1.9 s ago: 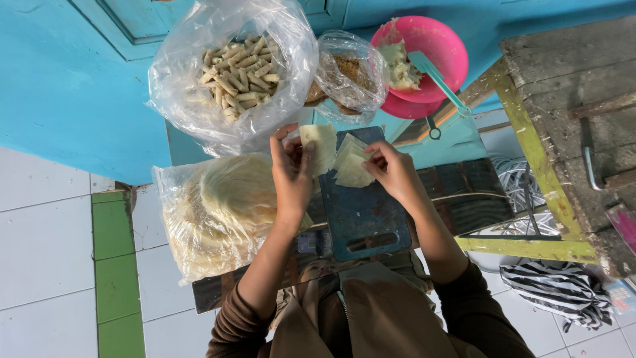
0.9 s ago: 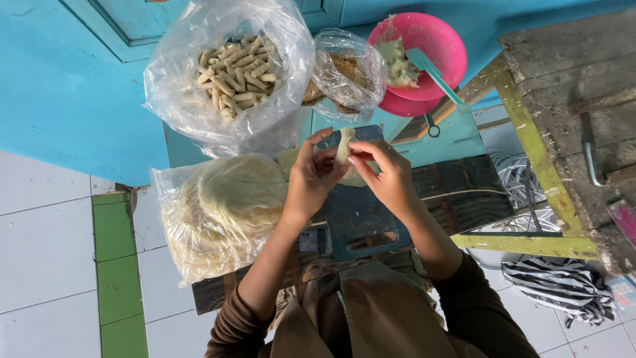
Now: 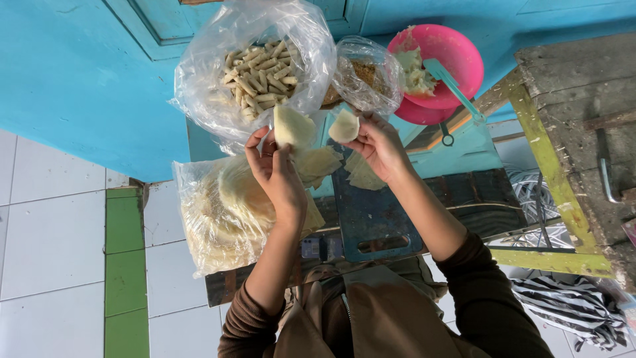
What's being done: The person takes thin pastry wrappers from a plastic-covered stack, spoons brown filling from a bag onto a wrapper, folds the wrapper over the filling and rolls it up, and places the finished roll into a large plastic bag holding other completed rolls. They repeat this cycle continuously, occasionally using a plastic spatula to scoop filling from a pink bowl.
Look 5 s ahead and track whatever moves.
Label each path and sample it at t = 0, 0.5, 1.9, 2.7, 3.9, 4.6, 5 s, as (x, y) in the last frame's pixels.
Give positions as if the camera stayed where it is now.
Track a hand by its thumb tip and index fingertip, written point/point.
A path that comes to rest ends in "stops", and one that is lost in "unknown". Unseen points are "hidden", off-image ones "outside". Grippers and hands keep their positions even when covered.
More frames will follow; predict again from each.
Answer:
small stack of pastry wrappers: (293, 127) (327, 136) (327, 150) (366, 173) (366, 172) (377, 185) (370, 181)
thin pastry wrapper: hidden hidden hidden hidden hidden (389, 186) (412, 172)
left hand: (284, 146)/(266, 129) (326, 154)/(303, 129) (316, 163)/(306, 143) (358, 179)/(355, 163) (372, 178)/(347, 177) (369, 184)/(359, 178) (351, 181)/(359, 180)
right hand: (364, 118)/(353, 116) (334, 152)/(337, 133) (387, 178)/(396, 166) (378, 178)/(378, 166) (378, 197)/(381, 178) (401, 187)/(398, 182) (440, 167)/(433, 167)

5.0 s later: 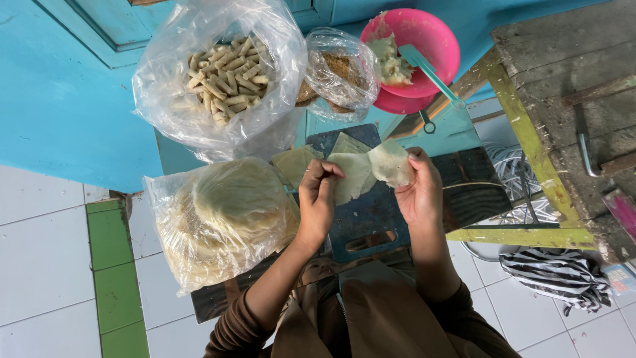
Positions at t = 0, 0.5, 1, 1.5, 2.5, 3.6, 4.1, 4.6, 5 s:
small stack of pastry wrappers: (350, 176) (358, 188) (365, 178) (360, 187) (354, 189) (341, 172) (351, 187) (359, 195) (357, 182)
thin pastry wrapper: (391, 163) (383, 166) (373, 176) (364, 175) (369, 172) (385, 157) (405, 143) stops
thin pastry wrapper: hidden hidden hidden hidden hidden hidden hidden (381, 177) (404, 163)
left hand: (331, 177)/(339, 176) (351, 175)/(358, 170) (355, 175)/(346, 171) (363, 186)/(362, 174) (348, 182)/(347, 182) (326, 171)/(324, 182) (347, 180)/(342, 192) (357, 184)/(357, 182) (352, 181)/(342, 166)
right hand: (417, 155)/(410, 156) (402, 161)/(404, 153) (386, 175)/(391, 168) (376, 179)/(374, 172) (393, 165)/(388, 166) (415, 156)/(406, 151) (428, 146)/(433, 136) (391, 172)/(391, 164) (381, 178)/(379, 167)

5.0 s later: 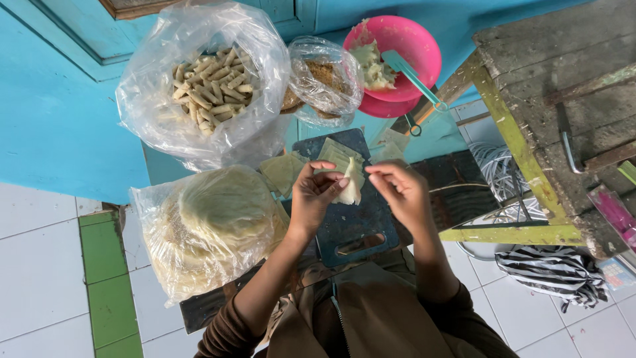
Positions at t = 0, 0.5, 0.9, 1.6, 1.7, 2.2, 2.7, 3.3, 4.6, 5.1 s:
small stack of pastry wrappers: (349, 183) (346, 183) (337, 182) (295, 164) (300, 166) (310, 169) (338, 171) (308, 172) (355, 200) (358, 205)
thin pastry wrapper: hidden hidden (362, 173) (344, 191) (345, 191) (347, 191) (347, 198) (347, 198) hidden hidden
thin pastry wrapper: hidden hidden hidden hidden hidden hidden hidden (375, 173) (342, 213) (342, 213)
left hand: (343, 182)/(333, 167) (331, 183)/(320, 180) (317, 181)/(311, 176) (269, 168)/(266, 165) (272, 167)/(270, 164) (285, 166)/(282, 165) (338, 182)/(324, 180) (299, 173)/(290, 176) (343, 194)/(331, 184) (345, 196)/(328, 184)
right hand: (371, 178)/(369, 167) (363, 178)/(360, 165) (379, 164)/(375, 153) (356, 187)/(359, 171) (358, 187)/(361, 169) (360, 187)/(366, 166) (348, 190)/(353, 163) (390, 174)/(388, 162) (358, 191)/(355, 184) (360, 195)/(362, 185)

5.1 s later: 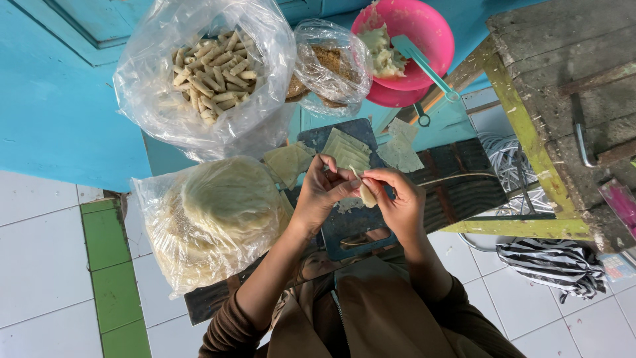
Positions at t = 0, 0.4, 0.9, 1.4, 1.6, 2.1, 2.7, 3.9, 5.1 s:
mint green plastic spatula: (424, 66) (424, 66) (424, 66) (424, 66) (424, 66) (424, 66) (424, 66) (424, 66) (392, 52)
small stack of pastry wrappers: (365, 191) (360, 184) (320, 175) (365, 181) (365, 181) (343, 174) (363, 185) (338, 192) hidden
thin pastry wrapper: hidden hidden (393, 171) (400, 153) (400, 153) hidden hidden hidden hidden
thin pastry wrapper: hidden hidden hidden hidden hidden (391, 164) (360, 169) stops
left hand: (352, 182)/(334, 169) (358, 184)/(333, 178) (305, 170)/(293, 160) (355, 176)/(334, 169) (360, 185)/(340, 180) (323, 174)/(311, 168) (353, 178)/(341, 167) (333, 197)/(320, 186) (313, 202)/(305, 201)
right hand: (368, 181)/(370, 171) (367, 189)/(377, 165) (404, 166)/(416, 150) (405, 158)/(408, 144) (370, 185)/(370, 174) (409, 162)/(410, 155) (376, 175)/(378, 165) (345, 192)/(348, 180) (397, 66)/(408, 63)

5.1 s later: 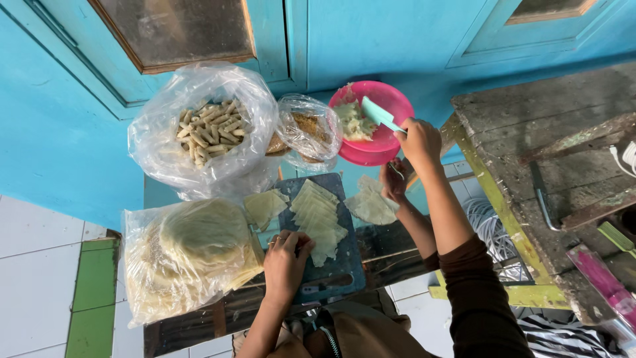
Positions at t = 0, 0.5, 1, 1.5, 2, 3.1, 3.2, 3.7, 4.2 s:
mint green plastic spatula: (384, 117) (380, 131) (374, 133) (361, 136) (326, 232) (325, 218) (321, 217) (311, 197) (309, 221)
left hand: (312, 242)/(305, 241) (302, 254)/(295, 252) (300, 255)/(292, 252) (298, 251)/(292, 250) (298, 255)/(291, 251) (301, 247)/(286, 236) (302, 247)/(286, 236) (302, 248)/(292, 220) (301, 246)/(291, 215)
right hand: (393, 130)/(401, 128) (398, 138)/(394, 133) (391, 141)/(390, 135) (395, 149)/(390, 141) (368, 231)/(359, 222) (364, 213)/(357, 205) (359, 210)/(350, 203) (348, 193)/(343, 188) (354, 218)/(347, 211)

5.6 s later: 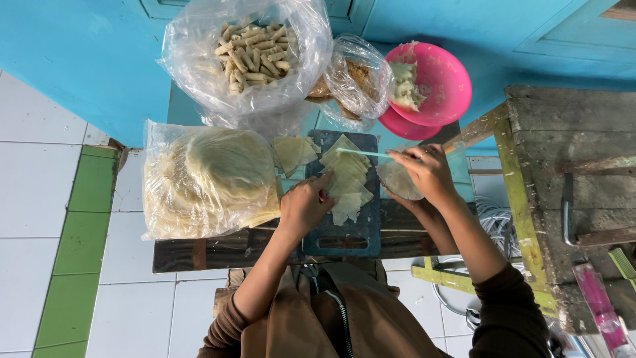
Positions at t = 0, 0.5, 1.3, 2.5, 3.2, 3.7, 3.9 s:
mint green plastic spatula: (370, 154) (380, 142) (360, 166) (371, 135) (377, 124) (373, 124) (361, 143)
right hand: (401, 161)/(388, 151) (417, 144)/(396, 133) (393, 172)/(382, 163) (394, 147)/(393, 138) (400, 137)/(398, 127) (396, 140)/(394, 129) (386, 151)/(383, 143)

